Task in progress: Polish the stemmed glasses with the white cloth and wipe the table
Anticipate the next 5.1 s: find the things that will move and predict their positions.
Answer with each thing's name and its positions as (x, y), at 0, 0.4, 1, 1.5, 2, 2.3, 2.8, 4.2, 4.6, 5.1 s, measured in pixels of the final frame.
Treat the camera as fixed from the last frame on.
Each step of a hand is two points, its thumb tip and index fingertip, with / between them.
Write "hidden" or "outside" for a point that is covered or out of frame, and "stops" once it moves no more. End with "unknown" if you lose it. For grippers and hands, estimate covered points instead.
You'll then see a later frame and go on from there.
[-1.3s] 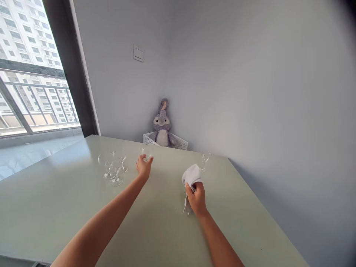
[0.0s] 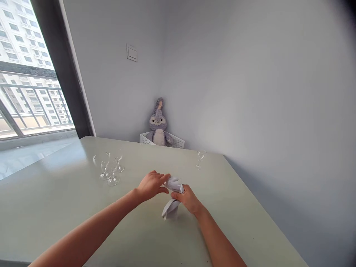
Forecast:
white cloth: (173, 196) (176, 196) (177, 201) (190, 183) (178, 184) (175, 178) (168, 206) (180, 215) stops
clear stemmed glass: (170, 184) (172, 183) (171, 191) (168, 185) (172, 190) (175, 176) (166, 181) (168, 175) (198, 165) (212, 160)
left hand: (168, 191)/(168, 181) (168, 188)/(169, 178) (168, 195)/(164, 194) (163, 190)/(159, 196) (166, 193)/(170, 181) (168, 185)/(171, 171) (172, 182)/(171, 174) (171, 181)/(165, 168) (175, 186)/(175, 174) (168, 192)/(171, 189)
right hand: (172, 193)/(173, 194) (177, 185)/(175, 189) (175, 203)/(175, 203) (185, 200)/(182, 186) (185, 176)/(179, 179) (180, 180)/(171, 176) (174, 186)/(169, 190) (179, 188)/(178, 183) (191, 175)/(190, 177) (207, 167)/(208, 168)

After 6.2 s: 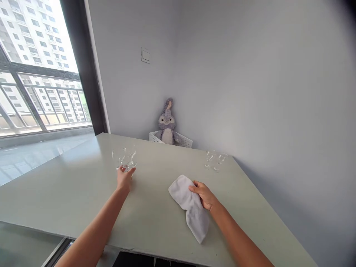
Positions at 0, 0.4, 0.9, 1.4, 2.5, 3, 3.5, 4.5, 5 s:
white cloth: (191, 205) (196, 193) (179, 196) (187, 199) (189, 201) (189, 187) (188, 182) (188, 182) (178, 187)
clear stemmed glass: (125, 165) (155, 166) (175, 180) (182, 188) (181, 199) (179, 191) (185, 184) (173, 172) (169, 171)
left hand: (135, 167)/(125, 165) (159, 171)/(155, 169) (171, 182)/(175, 178) (179, 193)/(175, 191) (177, 201)/(177, 202) (171, 190)/(171, 194) (177, 184)/(181, 176) (177, 173)/(177, 169) (174, 171)/(174, 173)
right hand: (189, 188)/(191, 189) (201, 178)/(201, 175) (177, 191)/(173, 186) (185, 202)/(184, 201) (190, 207)/(182, 207) (185, 206)/(177, 189) (197, 176)/(193, 177) (192, 176)/(190, 182) (184, 179)/(180, 180)

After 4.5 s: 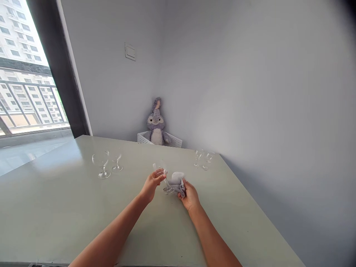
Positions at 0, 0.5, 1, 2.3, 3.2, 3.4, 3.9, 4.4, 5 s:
white cloth: (176, 184) (167, 190) hidden (169, 215) (169, 215) (167, 215) (174, 213) (173, 186) (177, 197)
clear stemmed glass: (161, 175) (156, 174) (159, 175) (209, 164) stops
clear stemmed glass: (101, 165) (101, 165) (101, 165) (101, 165) (101, 165) (101, 165) (101, 168) (163, 178) (172, 188)
left hand: (166, 176)/(165, 171) (162, 173)/(162, 175) (166, 180)/(160, 173) (173, 197)/(174, 187) (121, 169)/(109, 170) (110, 170)/(89, 172) (112, 170)/(104, 168) (165, 183)/(163, 171) (170, 194)/(170, 185)
right hand: (181, 177)/(180, 183) (173, 181)/(169, 183) unknown

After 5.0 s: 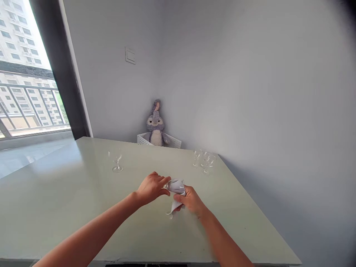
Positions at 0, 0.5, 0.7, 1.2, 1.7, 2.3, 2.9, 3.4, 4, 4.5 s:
white cloth: (176, 194) (180, 198) (178, 199) (182, 191) (182, 183) (174, 180) (170, 198) (170, 192) (163, 207) (163, 207)
clear stemmed glass: (171, 186) (174, 192) (173, 196) (173, 199) (170, 189) (177, 172) (169, 179) (167, 177) (159, 166) (184, 169)
left hand: (170, 192)/(169, 184) (173, 197)/(174, 189) (171, 197)/(171, 200) (170, 201)/(163, 207) (165, 191)/(164, 194) (170, 183)/(173, 174) (173, 181)/(171, 174) (169, 182)/(170, 182) (166, 173)/(160, 165) (175, 184)/(173, 170)
right hand: (175, 195)/(173, 194) (178, 203)/(177, 202) (178, 208)/(179, 209) (183, 206)/(179, 210) (184, 204)/(179, 190) (181, 180)/(174, 177) (176, 180)/(171, 187) (172, 203)/(167, 195) (170, 194)/(169, 196) (180, 179)/(179, 180)

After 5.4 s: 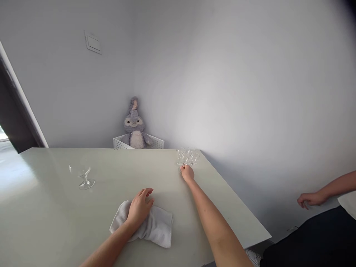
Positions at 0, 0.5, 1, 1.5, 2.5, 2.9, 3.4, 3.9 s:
white cloth: (147, 223) (147, 223) (147, 223) (140, 226) (161, 204) (166, 205) stops
clear stemmed glass: (82, 174) (82, 174) (81, 176) (104, 181) (159, 193) (159, 200) (161, 198) (162, 194)
left hand: (151, 199)/(154, 193) (120, 183)/(117, 179) (93, 179)/(71, 179) unknown
right hand: (182, 168)/(181, 170) (183, 172)/(184, 174) (142, 232)/(140, 224) (145, 216)/(143, 219) (167, 194)/(160, 200) (170, 211)/(165, 211) (173, 195)/(160, 206) (170, 201)/(165, 208)

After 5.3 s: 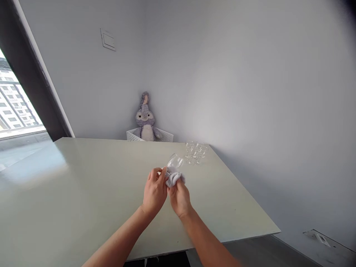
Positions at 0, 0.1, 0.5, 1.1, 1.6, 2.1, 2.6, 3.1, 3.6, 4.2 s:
white cloth: (174, 179) (171, 177) (166, 189) (163, 196) (171, 202) (151, 223) (151, 223) (151, 223) (151, 223) (150, 230)
clear stemmed glass: (174, 166) (176, 166) (162, 171) (161, 173) (158, 174) (155, 164) (202, 163) stops
left hand: (164, 179)/(168, 169) (166, 180)/(169, 168) (170, 177)/(171, 169) (167, 175)/(167, 174) (168, 178)/(160, 171) (166, 169)/(158, 162) (163, 183)/(162, 169) (159, 185)/(160, 177) (159, 179)/(159, 175) (154, 200)/(153, 200)
right hand: (176, 175)/(170, 172) (172, 177)/(167, 174) (171, 178)/(166, 182) (168, 200)/(164, 194) (168, 185)/(163, 189) (170, 181)/(168, 177) (197, 172)/(197, 177) (197, 168)/(197, 171) (185, 177)/(183, 179) (160, 227)/(163, 220)

